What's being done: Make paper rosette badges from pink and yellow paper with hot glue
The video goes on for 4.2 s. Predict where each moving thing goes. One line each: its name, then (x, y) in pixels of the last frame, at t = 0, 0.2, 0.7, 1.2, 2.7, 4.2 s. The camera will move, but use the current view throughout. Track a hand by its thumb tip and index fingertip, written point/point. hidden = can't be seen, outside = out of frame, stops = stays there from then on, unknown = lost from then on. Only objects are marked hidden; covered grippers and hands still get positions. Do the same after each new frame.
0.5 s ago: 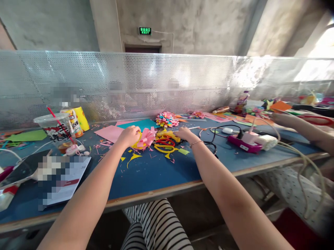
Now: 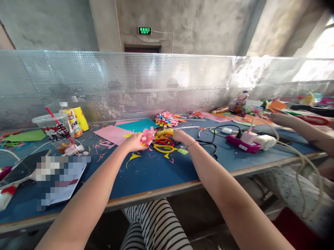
pink and yellow paper rosette: (144, 139) (141, 141) (137, 141) (138, 143) (136, 142) (139, 140)
yellow hot glue gun: (163, 131) (162, 130) (157, 126) (151, 130) (147, 131) (161, 120)
left hand: (147, 147)/(144, 140) (142, 149)/(142, 143) (138, 139)/(135, 142) (138, 139)/(138, 141) (138, 139)/(136, 142) (145, 138)/(141, 142)

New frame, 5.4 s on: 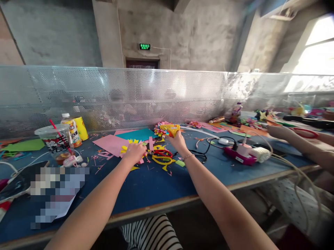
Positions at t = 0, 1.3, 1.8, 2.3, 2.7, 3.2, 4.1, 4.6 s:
yellow hot glue gun: (171, 129) (158, 134) (151, 140) (149, 141) (149, 141) (150, 141) (163, 136) (173, 143)
left hand: (145, 150)/(143, 150) (141, 146)/(138, 151) (135, 148)/(134, 148) (134, 148)/(133, 149) (133, 149)/(133, 149) (134, 149)/(134, 149) (138, 150)/(140, 152) (140, 157)/(134, 155)
right hand: (167, 135)/(173, 132) (158, 141)/(164, 136) (155, 147)/(157, 142) (153, 148)/(155, 144) (156, 147)/(156, 144) (157, 146)/(157, 144) (163, 142)/(168, 136) (175, 145)/(177, 140)

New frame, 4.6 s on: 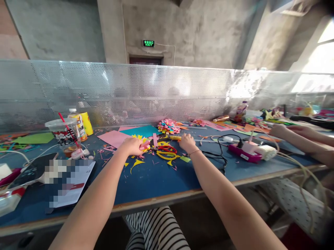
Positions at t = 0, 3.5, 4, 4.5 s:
pink and yellow paper rosette: (141, 145) (144, 155) stops
left hand: (145, 152)/(139, 150) (144, 142)/(142, 141) (143, 142)/(141, 146) (143, 143)/(140, 149)
right hand: (179, 141)/(181, 137) (156, 148)/(154, 148) (157, 150)/(152, 148) unknown

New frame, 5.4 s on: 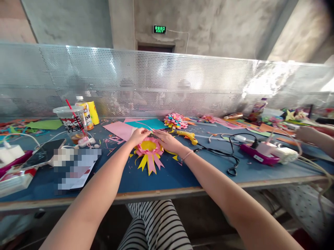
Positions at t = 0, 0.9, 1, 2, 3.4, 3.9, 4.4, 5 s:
yellow hot glue gun: (187, 135) (185, 135) (186, 132) (166, 125) (178, 126) (188, 137) stops
pink paper strip: (150, 129) (136, 122) (136, 123) (139, 123) (139, 122) (150, 121) (152, 126) (159, 130)
left hand: (151, 130)/(149, 133) (142, 129)/(142, 128) (143, 128)/(142, 128) (146, 128)/(145, 130) (144, 125)/(143, 127) (154, 128)/(152, 129) (158, 129)/(153, 132) (158, 131)/(158, 136)
right hand: (158, 139)/(151, 133) (188, 139)/(187, 140) (188, 136)/(186, 136) (168, 132)/(171, 128) (176, 130)/(182, 125) (167, 129)/(164, 122) (160, 135)/(158, 136) (162, 130)/(162, 134)

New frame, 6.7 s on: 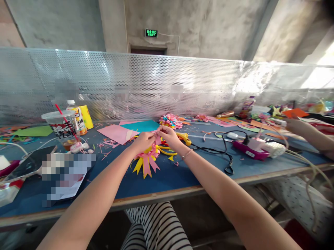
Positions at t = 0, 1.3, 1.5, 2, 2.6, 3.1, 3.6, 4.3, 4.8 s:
yellow hot glue gun: (183, 138) (183, 138) (183, 138) (183, 138) (178, 135) (176, 133) (163, 126) stops
pink paper strip: (158, 135) (157, 131) (154, 131) (140, 128) (141, 130) (142, 132) stops
left hand: (157, 135)/(152, 142) (156, 136)/(152, 134) (151, 134)/(149, 134) (140, 129)/(137, 130) (139, 132)/(137, 132) stops
right hand: (155, 131)/(157, 133) (159, 128)/(160, 129) (158, 128)/(159, 129) (181, 128)/(180, 131) (176, 138)/(181, 139) (175, 134)/(180, 135) (168, 134)/(166, 123) (168, 133)/(164, 125) (169, 133)/(164, 125)

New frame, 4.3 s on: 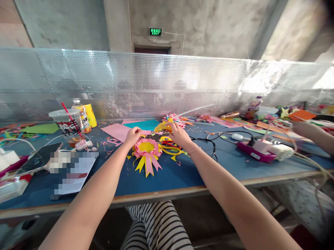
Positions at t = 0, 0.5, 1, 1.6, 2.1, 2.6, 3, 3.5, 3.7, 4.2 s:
yellow hot glue gun: (164, 126) (164, 126) (164, 125) (163, 126) (165, 125) (176, 133) (182, 137) stops
pink paper strip: (146, 133) (146, 133) (147, 133) (146, 132) (147, 132) (148, 126) (155, 127) (159, 133) (160, 135) (162, 131)
left hand: (142, 131)/(141, 133) (143, 131)/(142, 133) (143, 131)/(142, 133) (142, 130)/(141, 132) (144, 131)/(142, 132) (147, 129)/(144, 129) (158, 134)/(153, 135) (145, 133)/(142, 135) (147, 137)/(144, 140) (148, 142)/(146, 132)
right hand: (171, 133)/(167, 125) (172, 132)/(166, 125) (172, 132)/(167, 124) (172, 132)/(166, 124) (171, 132)/(167, 123) (176, 135)/(179, 129) (157, 132)/(156, 133) (159, 134)/(162, 134) (159, 136)/(159, 135) (162, 132)/(164, 133)

